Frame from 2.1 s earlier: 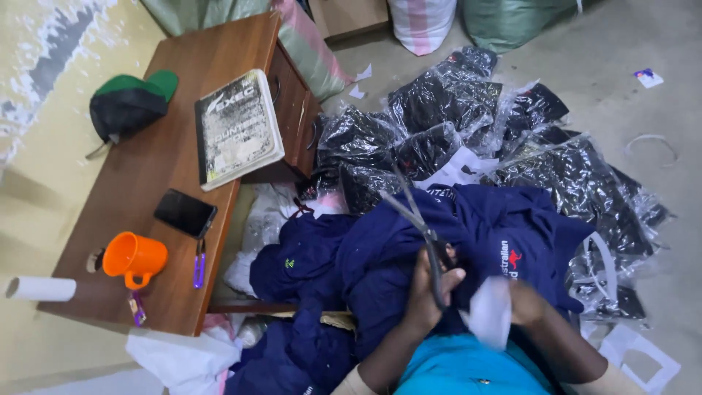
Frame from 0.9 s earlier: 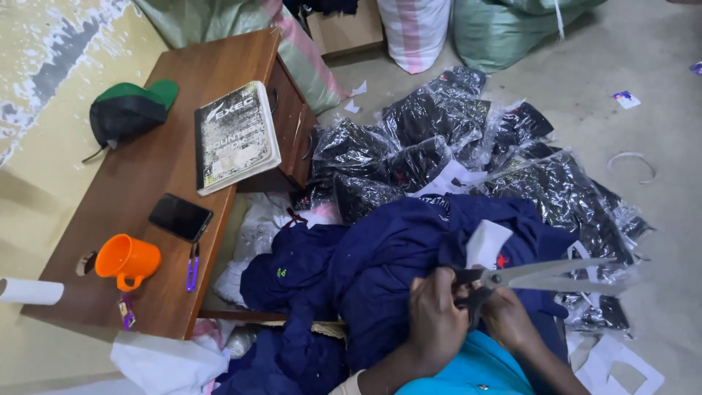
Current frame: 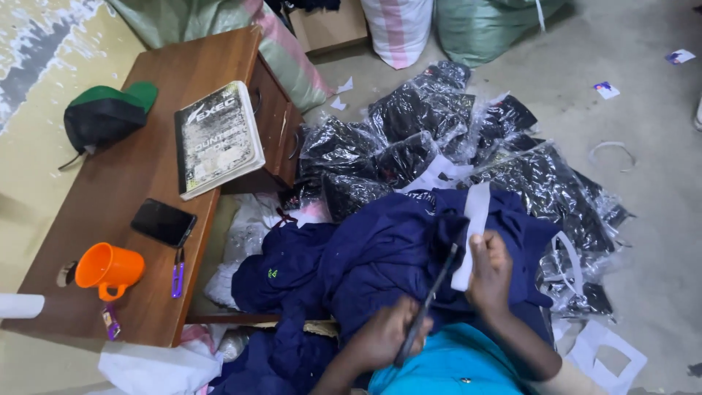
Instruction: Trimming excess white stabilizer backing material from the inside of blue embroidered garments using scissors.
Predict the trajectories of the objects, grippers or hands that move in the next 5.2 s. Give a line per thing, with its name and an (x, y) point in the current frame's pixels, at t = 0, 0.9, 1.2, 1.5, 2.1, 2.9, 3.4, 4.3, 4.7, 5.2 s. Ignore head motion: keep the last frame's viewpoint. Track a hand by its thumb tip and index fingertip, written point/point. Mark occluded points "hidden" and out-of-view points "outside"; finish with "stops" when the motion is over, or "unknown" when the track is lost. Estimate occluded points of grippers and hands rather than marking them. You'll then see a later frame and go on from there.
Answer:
black-handled scissors: (428, 301) (428, 309) (430, 305) (430, 305) (425, 288) (409, 327) (426, 324) (422, 333) (427, 329) (393, 319)
navy embroidered garment: (428, 252) (416, 267) (410, 265) (411, 264) (413, 264) (422, 265) (424, 263) (433, 264) (426, 263) (425, 269)
white stabilizer backing piece: (473, 230) (449, 236) (451, 238) (449, 242) (449, 255) (507, 276) (501, 293) (505, 306) (506, 289) (444, 246)
left hand: (425, 337)/(418, 326) (419, 356)/(408, 342) (423, 345)/(409, 335) (425, 345)/(414, 328) (424, 334)/(412, 325) (381, 339)/(381, 322) (405, 364)/(397, 345) (380, 351)/(384, 332) (405, 379)/(402, 342) (383, 348)/(370, 334)
right hand: (476, 239)/(471, 244) (453, 255)/(458, 236) (452, 264)/(459, 244) (446, 273)/(452, 254) (443, 275)/(445, 274) (498, 301)/(490, 298) (490, 317)/(489, 300) (503, 297)/(501, 296) (509, 293)/(507, 298) (446, 248)/(444, 240)

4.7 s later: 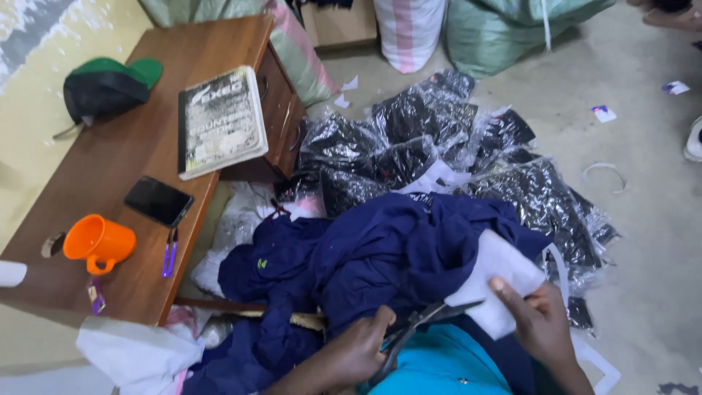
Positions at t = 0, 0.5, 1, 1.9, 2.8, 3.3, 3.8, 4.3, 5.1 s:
black-handled scissors: (417, 319) (385, 309) (394, 227) (393, 317) (412, 307) (404, 304) (388, 298) (373, 332) (397, 324)
white stabilizer backing piece: (496, 283) (436, 240) (446, 259) (490, 248) (482, 290) (443, 304) (443, 308) (443, 317) (440, 323)
left hand: (393, 367)/(391, 331) (374, 337)/(362, 322) (409, 248)/(398, 236) (373, 363)/(367, 342) (389, 345)/(381, 329) (383, 343)/(377, 324) (353, 324)/(350, 308) (340, 359)/(338, 339) (367, 352)/(366, 335)
right hand: (499, 287)/(495, 292) (439, 241)/(436, 233) (455, 260)/(442, 253) (497, 245)/(488, 238) (486, 291)/(483, 288) (449, 314)/(452, 294) (459, 312)/(449, 294) (435, 308)/(437, 302) (438, 323)/(438, 294)

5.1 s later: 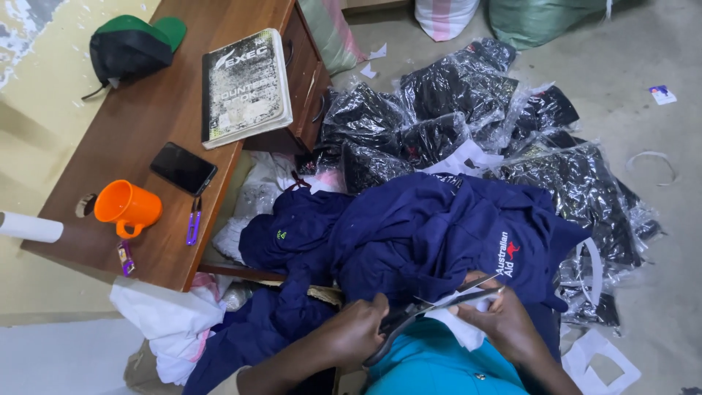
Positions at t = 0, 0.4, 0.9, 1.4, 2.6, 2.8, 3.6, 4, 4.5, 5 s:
black-handled scissors: (414, 311) (452, 197) (349, 212) hidden (438, 234) (397, 235) (436, 232) (398, 224) (438, 227) (432, 234)
navy embroidered garment: (444, 239) (478, 252) (465, 248) (267, 342) (295, 319) stops
white stabilizer backing piece: (461, 316) (452, 309) (475, 303) (493, 247) (479, 150) stops
navy embroidered garment: hidden hidden hidden (463, 256) (482, 228) (476, 232) (476, 240) (471, 245) (468, 240) (470, 245)
white stabilizer backing piece: hidden hidden hidden hidden hidden (447, 284) (434, 278) (429, 275) (457, 287) (451, 265)
left hand: (381, 335)/(381, 318) (459, 246)/(427, 207) (367, 242)/(352, 210) (239, 291)/(197, 280) (458, 265)/(429, 231) (416, 249)/(400, 230) (458, 260)/(432, 243) (420, 265)/(408, 243) (444, 282)/(446, 262) (457, 268)/(439, 246)
right hand: (456, 314)/(459, 284) (444, 306)/(442, 286) (460, 298)/(458, 283) (486, 242)/(481, 226) (475, 256)/(459, 224) (478, 257)/(461, 235) (488, 256)/(494, 252) (484, 248)/(485, 254) (465, 263)/(453, 244) (446, 280)/(444, 254)

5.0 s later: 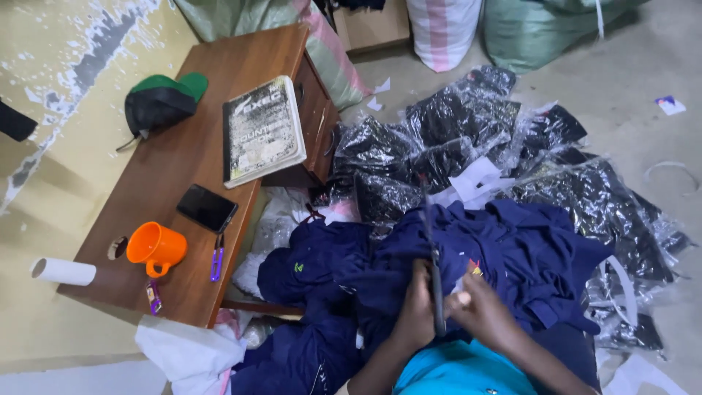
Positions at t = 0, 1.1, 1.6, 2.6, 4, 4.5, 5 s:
black-handled scissors: (434, 261) (421, 259) (429, 257) (470, 227) (461, 295) (453, 323) (465, 309)
navy embroidered garment: (477, 269) (475, 269) (468, 269) (453, 265) (459, 264) (454, 264) (451, 265)
white stabilizer backing piece: (460, 290) (481, 254) (556, 285) (514, 286) (542, 258) (528, 243) (517, 253)
left hand: (461, 294)/(443, 273) (448, 283)/(430, 264) (435, 269)/(432, 254) (468, 259)/(457, 243) (447, 333)/(438, 319) (434, 365)/(427, 342) (452, 350)/(439, 330)
right hand: (456, 306)/(451, 279) (481, 247)/(484, 252) (605, 270)/(612, 258) (537, 269)/(525, 259) (540, 266)/(527, 256) (536, 249)/(526, 246) (517, 265)/(516, 256)

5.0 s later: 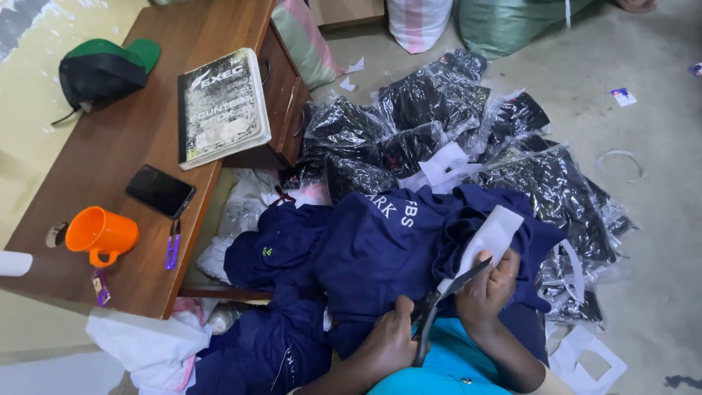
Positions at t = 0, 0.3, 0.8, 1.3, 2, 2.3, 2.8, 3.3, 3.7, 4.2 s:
black-handled scissors: (434, 298) (437, 294) (439, 284) (413, 303) (437, 306) (435, 305) (415, 301) (403, 313) (414, 315) (409, 310)
white stabilizer backing piece: (487, 244) (479, 252) (460, 269) (469, 291) (503, 280) (502, 283) (485, 294) (515, 282) (500, 292) (457, 297)
left hand: (421, 339)/(409, 320) (427, 339)/(414, 312) (438, 336)/(425, 322) (366, 317)/(371, 302) (410, 349)/(408, 311) (410, 342)/(407, 312) (382, 331)/(380, 305) (371, 343)/(373, 318) (383, 348)/(380, 324) (382, 350)/(378, 319)
right hand: (487, 255)/(486, 246) (479, 270)/(482, 256) (462, 287)/(465, 279) (515, 264)/(462, 269) (513, 291)/(504, 268) (502, 302)/(503, 270) (496, 296)/(494, 269) (514, 280)/(512, 288) (493, 305)/(499, 265) (438, 310)/(441, 298)

